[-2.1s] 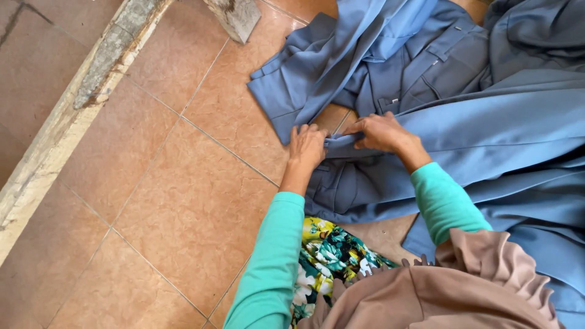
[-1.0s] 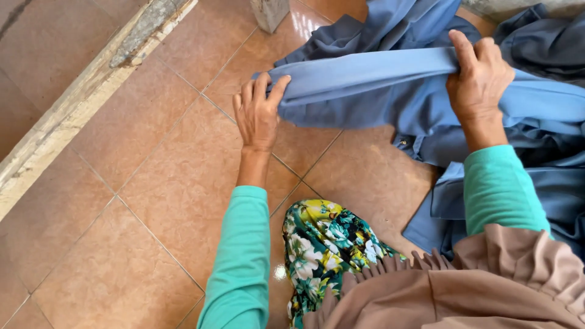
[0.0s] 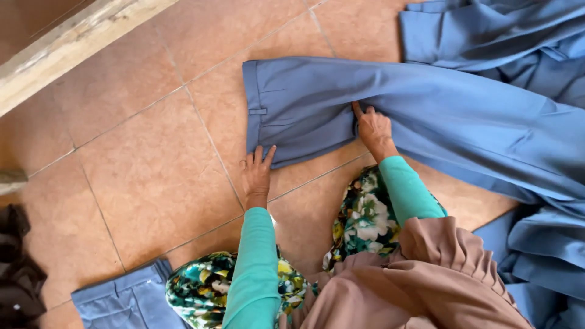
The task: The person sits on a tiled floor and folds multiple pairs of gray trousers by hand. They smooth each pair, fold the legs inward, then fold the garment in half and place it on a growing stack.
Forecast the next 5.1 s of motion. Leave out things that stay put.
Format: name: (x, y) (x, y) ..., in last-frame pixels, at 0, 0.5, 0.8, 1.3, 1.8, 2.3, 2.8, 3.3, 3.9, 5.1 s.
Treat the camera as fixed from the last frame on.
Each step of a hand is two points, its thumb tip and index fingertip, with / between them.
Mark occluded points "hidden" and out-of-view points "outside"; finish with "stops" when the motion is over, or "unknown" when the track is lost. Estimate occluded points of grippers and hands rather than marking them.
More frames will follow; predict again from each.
blue-gray trousers: (430, 119) (327, 121) (309, 126) (280, 141) (239, 160) (219, 166) (206, 172) (206, 173) (201, 175) (207, 182)
left hand: (265, 156)/(273, 148) (184, 218)/(175, 200) (230, 184)/(248, 198) (188, 191)/(204, 201) (195, 219)/(192, 218) (211, 176)/(230, 169) (204, 199)/(221, 197) (230, 199)/(237, 205) (223, 198)/(236, 200) (267, 156)/(261, 141)
right hand: (366, 119)/(353, 103) (259, 160)/(241, 147) (253, 177)/(241, 169) (284, 179)/(271, 169) (278, 181)/(264, 170) (297, 172)/(283, 161) (314, 165)/(292, 151) (323, 110)/(328, 99) (303, 101)/(306, 88) (265, 145)/(263, 130)

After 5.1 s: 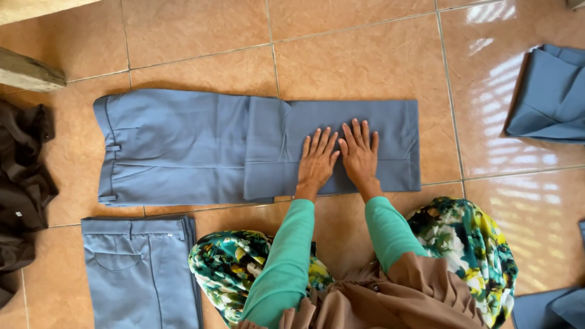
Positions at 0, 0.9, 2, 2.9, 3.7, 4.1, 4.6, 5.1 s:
blue-gray trousers: (261, 148) (261, 148) (261, 148) (261, 148) (261, 148) (262, 158) (313, 170) (296, 157)
left hand: (338, 151)/(336, 134) (304, 117)/(298, 98) (302, 156)/(292, 140) (315, 159)/(300, 144) (311, 162)/(302, 146) (306, 180)/(295, 167) (359, 176)/(350, 162) (397, 163)/(396, 158)
right hand: (341, 140)/(344, 124) (387, 119)/(395, 100) (386, 145)/(392, 126) (377, 149)/(385, 130) (411, 144)/(428, 127) (400, 155)/(420, 146) (492, 151)/(485, 128) (410, 146)/(417, 116)

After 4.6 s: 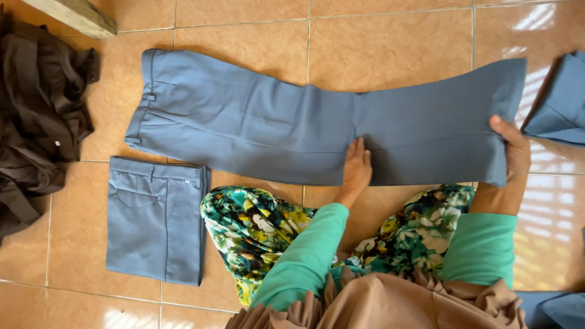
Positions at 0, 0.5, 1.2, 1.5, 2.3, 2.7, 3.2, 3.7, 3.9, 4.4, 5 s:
blue-gray trousers: (324, 135) (310, 121) (287, 118) (287, 119) (297, 113) (297, 113) (297, 113) (297, 113) (299, 115) (318, 123) (346, 131)
left hand: (367, 151)/(360, 139) (405, 144)/(405, 141) (296, 132)/(290, 140) (300, 140)/(284, 136) (325, 130)/(322, 112) (353, 112)/(348, 95) (323, 100)/(310, 83) (333, 130)/(327, 111) (331, 134)/(321, 117) (329, 155)/(317, 140) (361, 148)/(368, 148)
right hand: (492, 120)/(490, 102) (417, 111)/(428, 87) (374, 126)/(371, 114) (371, 133)/(373, 117) (378, 126)/(385, 109) (358, 112)/(364, 95) (405, 96)/(424, 81) (401, 127)/(413, 110) (418, 129)/(431, 112) (434, 127)/(440, 103) (357, 120)/(373, 94)

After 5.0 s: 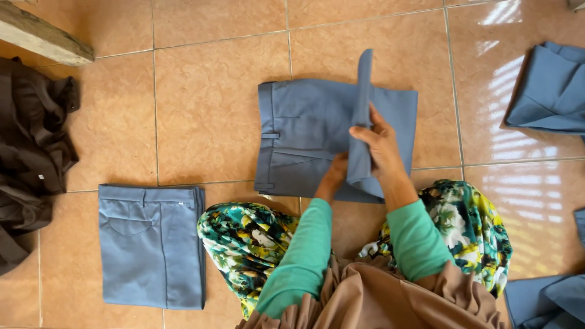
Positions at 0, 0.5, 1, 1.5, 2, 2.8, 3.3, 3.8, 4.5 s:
blue-gray trousers: (338, 137) (331, 136) (328, 139) (345, 137) (345, 134) (345, 134) (345, 134) (345, 134) (353, 140)
left hand: (354, 151)/(361, 150) (302, 146)/(298, 140) (275, 159)/(267, 159) (288, 164)/(274, 152) (310, 150)/(302, 134) (301, 117)/(286, 101) (320, 110)/(310, 92) (335, 148)/(332, 129) (312, 164)/(284, 155)
right hand: (348, 126)/(361, 99) (355, 140)/(354, 129) (358, 149)/(356, 133) (366, 148)/(365, 133) (373, 147)/(378, 130) (388, 104)/(401, 88) (390, 91)/(400, 74) (364, 140)/(371, 123) (357, 194)/(375, 159)

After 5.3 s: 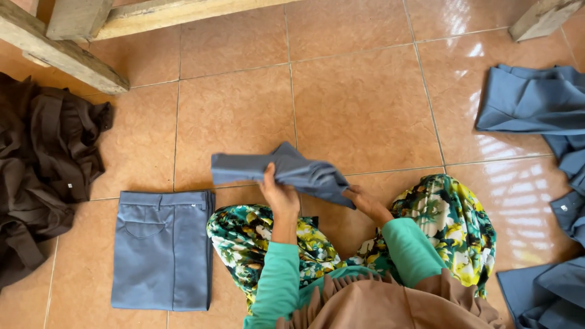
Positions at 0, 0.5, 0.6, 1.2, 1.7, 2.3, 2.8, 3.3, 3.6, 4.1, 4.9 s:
blue-gray trousers: (285, 172) (323, 139) (324, 140) (332, 148) (332, 148) (332, 148) (333, 149) (320, 158) (294, 160) (119, 237) (155, 256)
left hand: (270, 164)/(260, 160) (330, 179)/(341, 195) (312, 167)/(316, 173) (314, 175)/(307, 162) (311, 157)/(309, 141) (320, 144)/(315, 128) (345, 197)/(352, 210) (319, 194)/(309, 197) (270, 188)/(265, 179) (130, 291)/(111, 288) (178, 305)/(146, 321)
right hand: (340, 194)/(341, 187) (351, 174)/(357, 168) (356, 173)/(360, 167) (383, 165)/(394, 155) (350, 153)/(360, 137) (349, 140)/(359, 124) (380, 167)/(394, 146) (367, 163)/(370, 160) (361, 140)/(360, 136) (169, 171)/(168, 150) (204, 214)/(200, 195)

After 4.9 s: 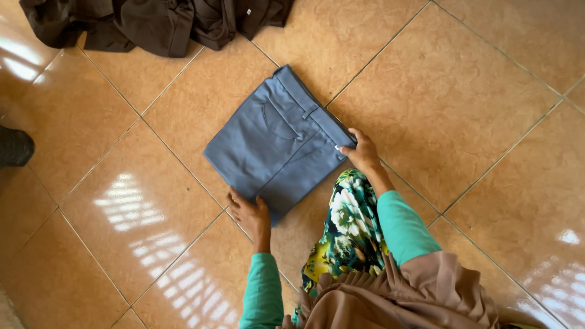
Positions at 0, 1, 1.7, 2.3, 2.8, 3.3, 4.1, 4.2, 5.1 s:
blue-gray trousers: (279, 144) (289, 154) (289, 154) hidden hidden hidden hidden hidden hidden
left hand: (261, 197)/(233, 186) (382, 145)/(370, 122) (492, 203)/(485, 176) outside outside outside outside outside outside
right hand: (340, 148)/(350, 128) (388, 151)/(401, 129) (503, 216)/(530, 207) outside outside outside outside outside outside

